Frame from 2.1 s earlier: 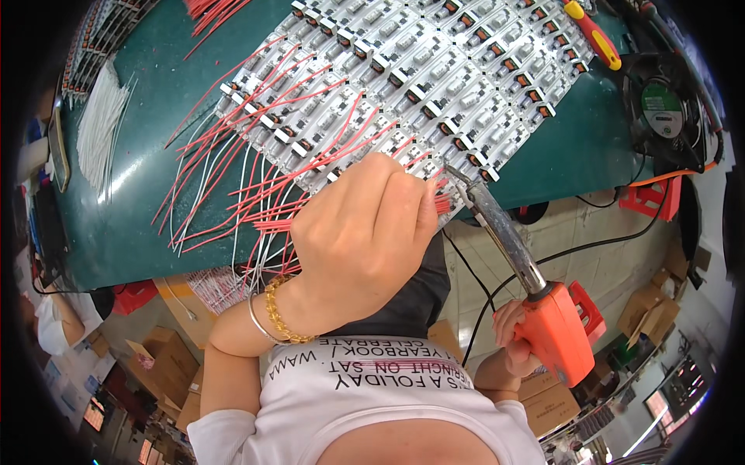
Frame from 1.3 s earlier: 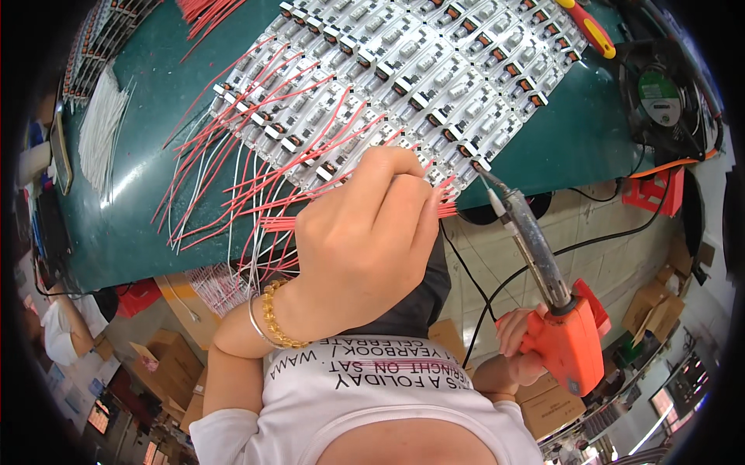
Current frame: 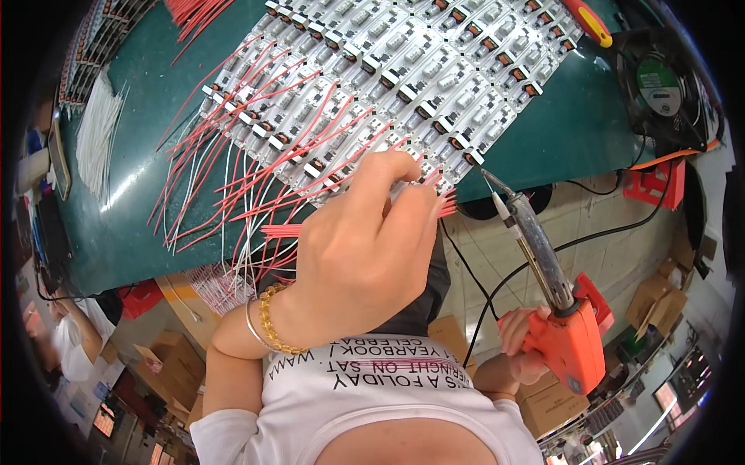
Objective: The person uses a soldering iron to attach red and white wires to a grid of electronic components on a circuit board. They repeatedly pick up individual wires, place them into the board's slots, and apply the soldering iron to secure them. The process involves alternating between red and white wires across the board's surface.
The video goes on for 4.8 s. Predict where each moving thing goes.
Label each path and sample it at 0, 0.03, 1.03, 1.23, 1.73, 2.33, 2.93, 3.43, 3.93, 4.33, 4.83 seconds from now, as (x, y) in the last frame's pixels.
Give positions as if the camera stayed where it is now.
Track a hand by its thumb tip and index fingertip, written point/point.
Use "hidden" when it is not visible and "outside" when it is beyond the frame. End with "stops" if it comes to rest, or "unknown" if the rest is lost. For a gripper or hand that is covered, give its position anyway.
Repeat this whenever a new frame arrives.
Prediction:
orange soldering gun: (567, 322) (567, 322) (548, 313) (554, 319) (559, 324) (585, 308) (621, 172) (640, 116) (543, 118) (506, 109) (513, 124)
small bunch of red wires: (361, 220) (361, 220) (362, 224) (367, 222) (368, 220) (381, 227) outside hidden hidden hidden hidden
small bunch of white wires: hidden hidden hidden hidden hidden hidden hidden (109, 130) (150, 89) (241, 71) (240, 74)
left hand: (423, 202)/(420, 201) (425, 200)/(418, 200) (420, 201)/(425, 197) (423, 199)/(426, 194) (424, 198)/(426, 197) (425, 215)/(414, 208) outside (118, 131)/(110, 129) (144, 95)/(145, 109) (241, 82)/(225, 91) (242, 84)/(224, 94)
right hand: (531, 382)/(538, 298) (531, 382)/(538, 297) (511, 364)/(508, 332) (511, 368)/(506, 333) (518, 372)/(513, 337) (541, 362)/(552, 286) (587, 230)/(594, 195) (604, 202)/(613, 146) (513, 251)/(529, 142) (488, 235)/(492, 140) (487, 255)/(498, 168)

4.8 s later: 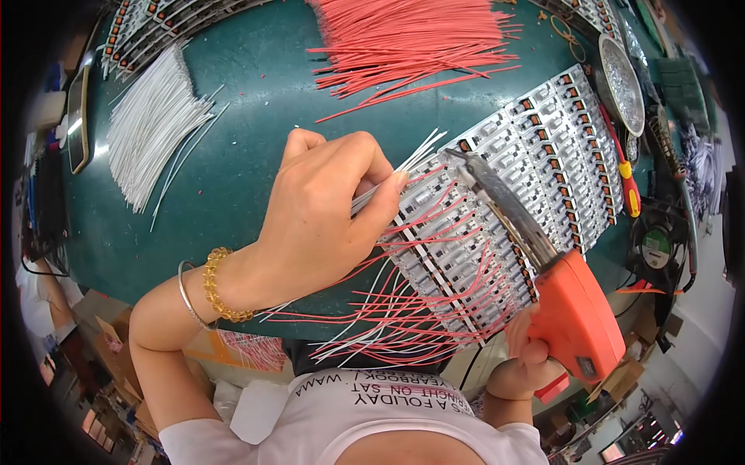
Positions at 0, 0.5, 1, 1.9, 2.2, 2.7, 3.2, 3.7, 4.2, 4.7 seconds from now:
orange soldering gun: (562, 277) (578, 289) (561, 287) (572, 302) (572, 311) (553, 300) (546, 293) (560, 302) (569, 321) (545, 313)
small bunch of white wires: (396, 174) (372, 144) (416, 190) (402, 160) (429, 203) (430, 203) (429, 202) (429, 201) (426, 220) (424, 221)
left hand: (392, 184)/(376, 190) (375, 156)/(356, 163) (411, 198)/(395, 212) (396, 177)/(393, 183) (422, 214)/(409, 227) (420, 210)/(409, 225) (421, 206)/(409, 223) (424, 210)/(408, 223) (421, 227)/(411, 238) (418, 230)/(409, 239)
right hand: (532, 358)/(539, 294) (537, 362)/(554, 295) (541, 351)/(544, 300) (540, 369)/(551, 302) (544, 375)/(544, 306) (514, 346)/(522, 319) (523, 365)/(538, 303) (538, 370)/(538, 301) (542, 377)/(539, 309) (507, 352)/(507, 330)

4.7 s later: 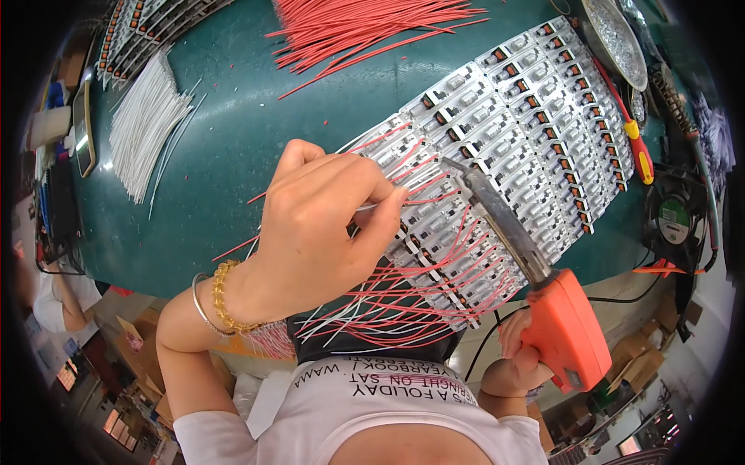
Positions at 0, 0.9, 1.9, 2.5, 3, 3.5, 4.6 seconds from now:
orange soldering gun: (553, 294) (563, 308) (567, 311) (561, 317) (558, 320) (577, 321) (582, 312)
small bunch of white wires: (397, 187) (413, 195) (413, 197) (430, 210) (434, 209) hidden hidden
left hand: (393, 197)/(382, 206) (401, 200)/(394, 213) (401, 196)/(401, 201) (414, 213)/(415, 218) (418, 212)/(419, 216) (394, 209)/(393, 193) (242, 169)/(240, 172)
right hand: (511, 337)/(513, 313) (539, 356)/(527, 313) (536, 370)/(543, 300) (527, 377)/(537, 310) (515, 382)/(525, 330) (530, 383)/(546, 308) (548, 373)/(554, 308)

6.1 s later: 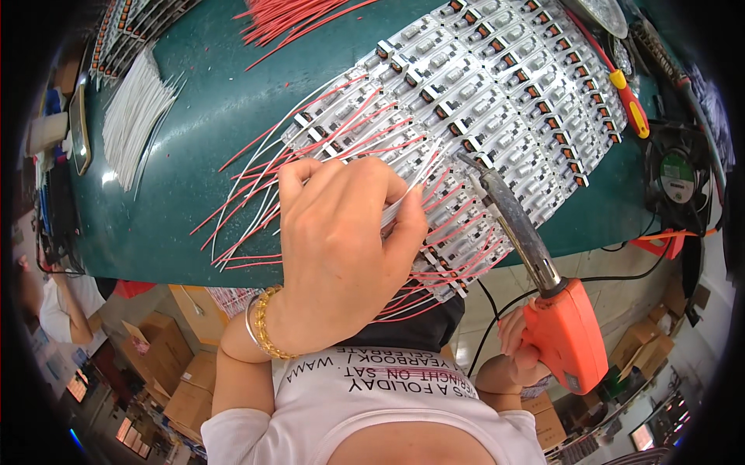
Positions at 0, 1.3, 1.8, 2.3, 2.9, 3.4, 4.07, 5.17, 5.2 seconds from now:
orange soldering gun: (559, 303) (558, 314) (561, 315) (564, 327) (558, 327) (573, 328) (554, 328) stops
small bunch of white wires: (413, 186) (429, 191) (426, 192) (436, 202) (438, 202) (449, 230) stops
left hand: (409, 196)/(393, 206) (413, 198)/(410, 213) (418, 203)/(408, 214) (426, 213)/(420, 214) (425, 214)/(418, 216) (432, 238)/(430, 247) (429, 231)/(431, 242) stops
right hand: (525, 364)/(512, 322) (524, 369)/(508, 347) (514, 377)/(533, 304) (527, 388)/(530, 324) (515, 379)/(513, 345) (534, 387)/(543, 312) (520, 387)/(526, 340) (525, 386)/(509, 359) (525, 386)/(509, 360)

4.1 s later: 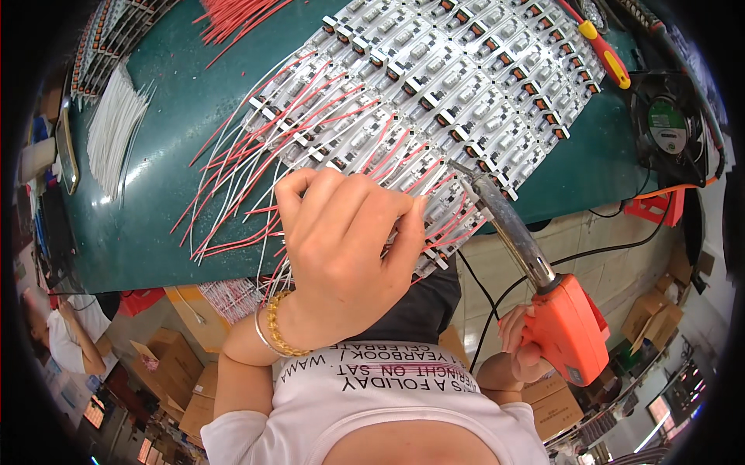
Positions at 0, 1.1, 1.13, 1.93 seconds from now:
orange soldering gun: (555, 299) (558, 301) (558, 301) (557, 317)
small bunch of white wires: (421, 195) (422, 195) (422, 195) (434, 205)
right hand: (523, 366)/(526, 316) (528, 364)/(510, 336) (528, 364)/(510, 338) (525, 369)/(511, 351)

